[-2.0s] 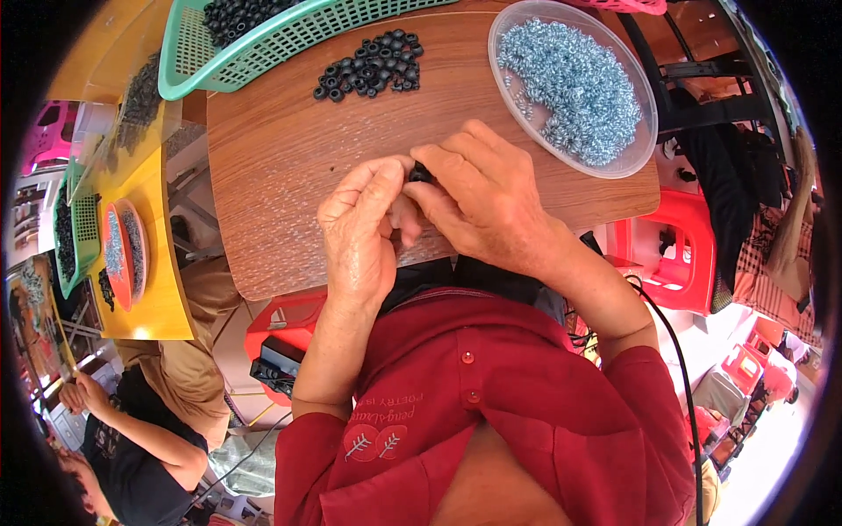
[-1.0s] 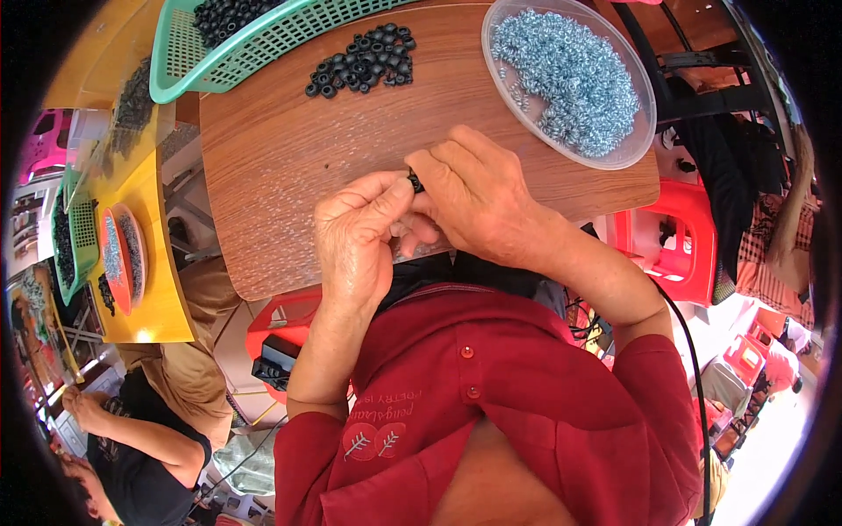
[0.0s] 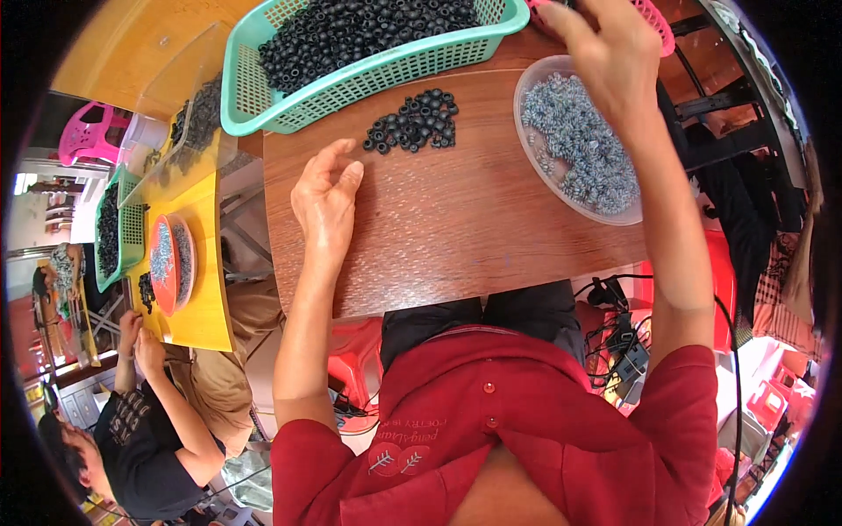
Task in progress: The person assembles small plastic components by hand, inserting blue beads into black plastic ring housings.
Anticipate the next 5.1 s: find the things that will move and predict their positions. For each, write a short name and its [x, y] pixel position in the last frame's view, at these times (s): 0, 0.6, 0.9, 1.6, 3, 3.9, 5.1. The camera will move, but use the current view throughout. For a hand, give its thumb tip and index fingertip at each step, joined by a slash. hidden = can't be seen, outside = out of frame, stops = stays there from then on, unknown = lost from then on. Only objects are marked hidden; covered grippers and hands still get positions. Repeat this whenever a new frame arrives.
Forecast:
black plastic ring housing: [368, 145] [365, 153] [390, 192] [463, 270] [456, 335] [464, 272] hidden
left hand: [362, 167]/[356, 147] [365, 162]/[356, 151] [389, 198]/[383, 184] [460, 280]/[446, 243] [455, 337]/[446, 321] [460, 277]/[459, 264] [453, 182]/[443, 175]
right hand: [559, 16]/outside [569, 28]/[578, 7] [477, 176]/[472, 158] [477, 274]/[472, 253] [591, 176]/[585, 162] [555, 130]/[563, 131] [472, 170]/[470, 169]

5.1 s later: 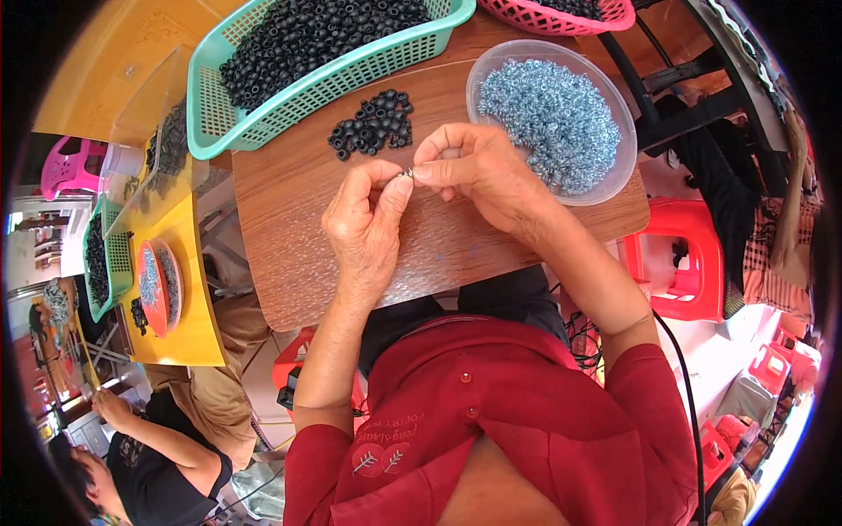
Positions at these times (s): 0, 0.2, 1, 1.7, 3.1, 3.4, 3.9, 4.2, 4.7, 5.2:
black plastic ring housing: hidden hidden [388, 199] [373, 186] hidden hidden hidden hidden hidden hidden
small blue bead insert: [408, 172] [397, 178] [388, 179] [382, 179] [378, 167] [375, 169] [377, 168] [378, 168] [381, 172] [382, 176]
left hand: [403, 183]/[393, 177] [397, 187]/[386, 184] [384, 173]/[384, 187] [370, 163]/[372, 180] [371, 173]/[375, 175] [367, 171]/[369, 175] [373, 174]/[377, 182] [375, 171]/[375, 168] [386, 179]/[378, 179] [386, 184]/[381, 171]
right hand: [419, 169]/[419, 168] [404, 175]/[408, 171] [395, 181]/[398, 170] [395, 178]/[398, 167] [386, 173]/[387, 163] [380, 176]/[379, 167] [382, 167]/[393, 174] [383, 158]/[391, 174] [388, 162]/[396, 172] [384, 168]/[397, 190]

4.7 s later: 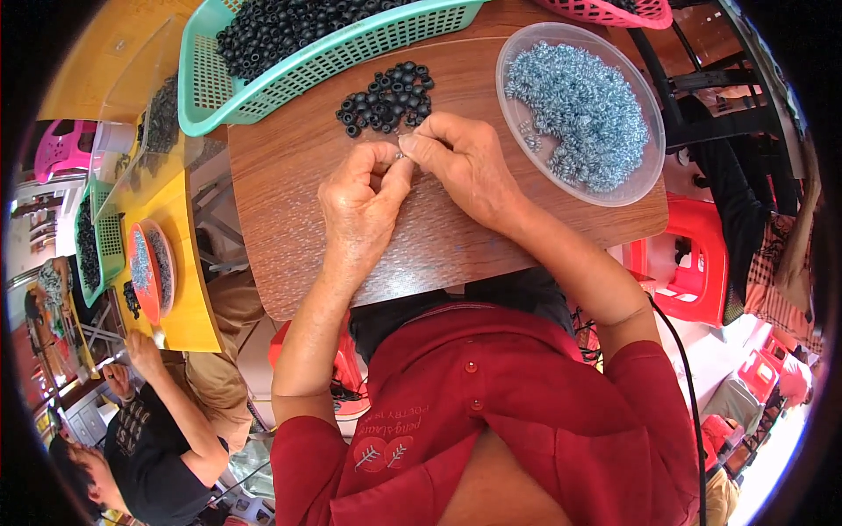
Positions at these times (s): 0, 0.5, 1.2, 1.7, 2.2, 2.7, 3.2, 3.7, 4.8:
black plastic ring housing: hidden hidden hidden [395, 184] [395, 178] [394, 180] [393, 182] [385, 191] [390, 205]
small blue bead insert: [399, 154] [400, 158] [398, 158] [399, 158] [400, 157] [402, 167] [405, 177] [408, 188] hidden
left hand: [405, 162]/[395, 161] [405, 167]/[399, 152] [405, 167]/[397, 157] [394, 161]/[390, 158] [384, 150]/[391, 165] [385, 147]/[382, 139] [379, 158]/[389, 162] [368, 187]/[395, 171] [392, 212]/[385, 188]
right hand: [409, 144]/[416, 154] [403, 150]/[415, 174] [408, 153]/[416, 181] [409, 160]/[412, 175] [411, 165]/[415, 163] [427, 140]/[435, 134] [409, 165]/[404, 154] [420, 197]/[426, 191] [418, 239]/[410, 218]

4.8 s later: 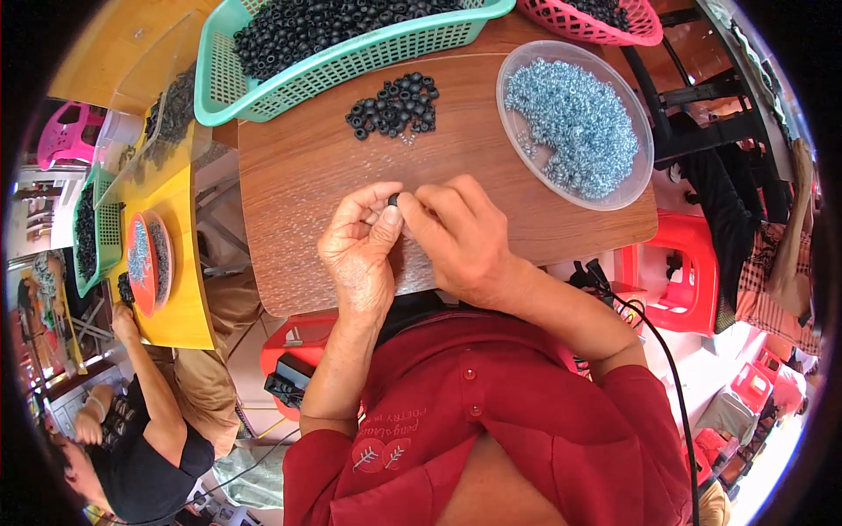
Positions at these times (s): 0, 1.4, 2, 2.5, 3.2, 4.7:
black plastic ring housing: [395, 200] hidden [351, 200] [373, 201] [400, 208] [433, 215]
small black plastic plug: hidden hidden [363, 178] [380, 195] [407, 206] [435, 206]
right hand: [419, 232]/[414, 210] [345, 133]/[346, 126] [369, 178]/[364, 174] [387, 197]/[379, 187] [425, 205]/[411, 199] [439, 228]/[443, 205]

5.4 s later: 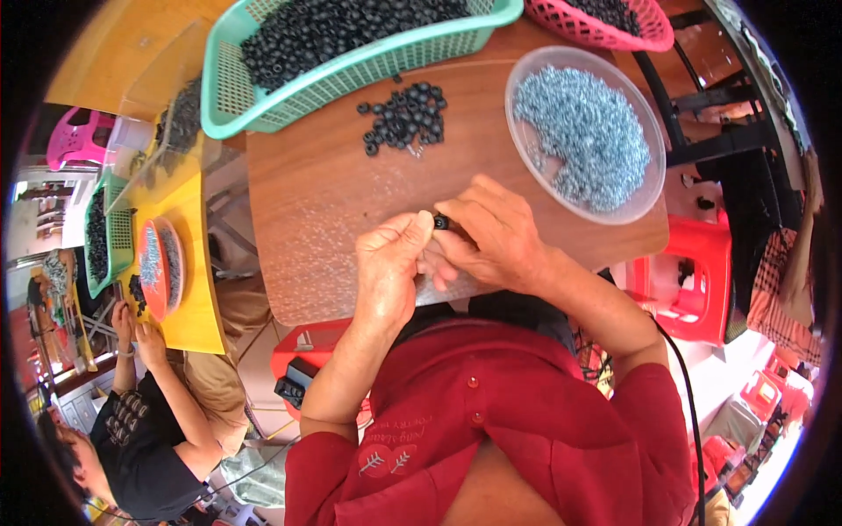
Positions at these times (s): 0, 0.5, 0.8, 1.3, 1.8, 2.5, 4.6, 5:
black plastic ring housing: [363, 108] [362, 128] [361, 142] [361, 172] [367, 194] [379, 203] [334, 160] [345, 162]
left hand: [417, 212]/[435, 226] [360, 108]/[360, 93] [351, 114]/[343, 107] [346, 173]/[362, 162] [359, 199]/[362, 182] [372, 208]/[378, 193] [335, 166]/[334, 160] [342, 166]/[343, 160]
right hand: [444, 231]/[451, 217] outside outside [386, 167]/[382, 158] [395, 198]/[388, 192] [434, 155]/[423, 147] [392, 88]/[399, 83] [387, 84]/[395, 83]

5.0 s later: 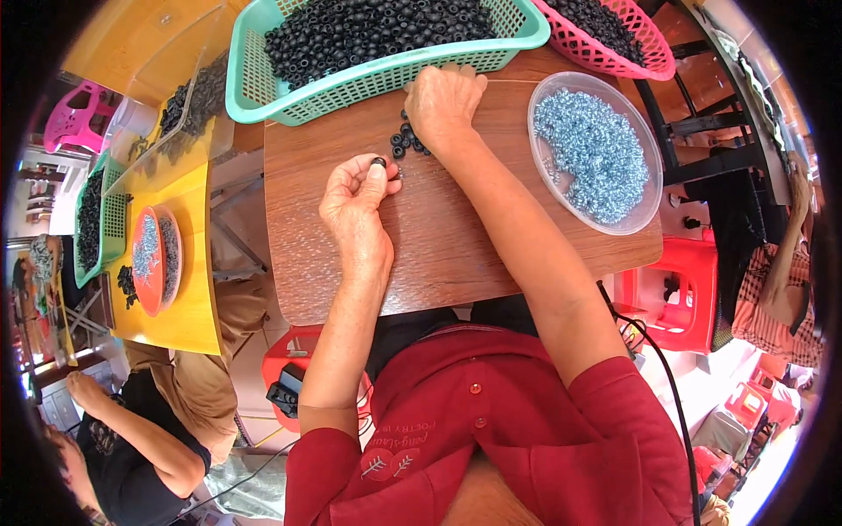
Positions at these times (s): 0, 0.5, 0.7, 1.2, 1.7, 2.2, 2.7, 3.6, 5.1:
black plastic ring housing: [379, 163] [398, 159] [395, 157] [399, 171] [375, 178] [421, 197] [446, 214] [461, 216] [473, 229]
small black plastic plug: hidden hidden hidden [425, 170] [435, 178] [451, 193] [469, 209] [484, 215] hidden
left hand: [376, 166]/[374, 161] [399, 160]/[397, 156] [393, 160]/[392, 154] [394, 174]/[395, 167] [369, 180]/[369, 174] [416, 203]/[415, 187] [446, 224]/[441, 202] [459, 223]/[456, 205] [453, 219]/[459, 216]
right hand: [418, 94]/[425, 94] [426, 95]/[432, 93] [437, 107]/[445, 107] [428, 183]/[429, 173] [442, 189]/[442, 181] [451, 205]/[446, 191] [468, 215]/[465, 207] [483, 217]/[484, 218] [478, 261]/[486, 230]

